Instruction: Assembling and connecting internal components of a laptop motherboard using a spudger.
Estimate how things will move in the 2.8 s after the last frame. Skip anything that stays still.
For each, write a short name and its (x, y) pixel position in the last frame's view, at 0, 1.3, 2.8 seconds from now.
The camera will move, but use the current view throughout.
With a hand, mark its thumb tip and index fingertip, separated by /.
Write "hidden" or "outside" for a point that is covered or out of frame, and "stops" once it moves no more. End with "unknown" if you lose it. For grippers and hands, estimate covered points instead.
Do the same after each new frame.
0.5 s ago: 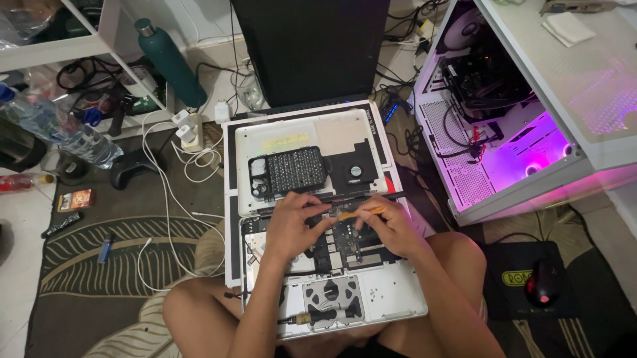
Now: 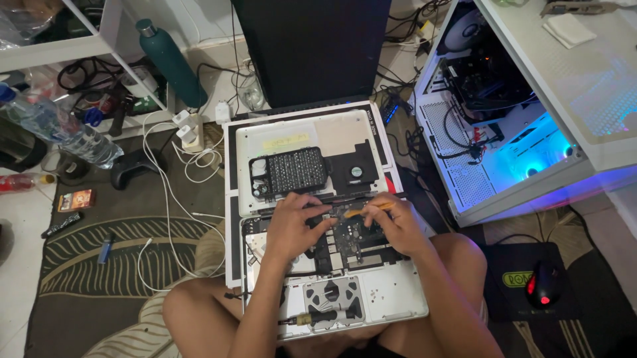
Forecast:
small orange-handled brush: (368, 210) (387, 204) (399, 204)
right hand: (369, 207)/(363, 215) (389, 200)/(384, 209) (399, 196)/(393, 209)

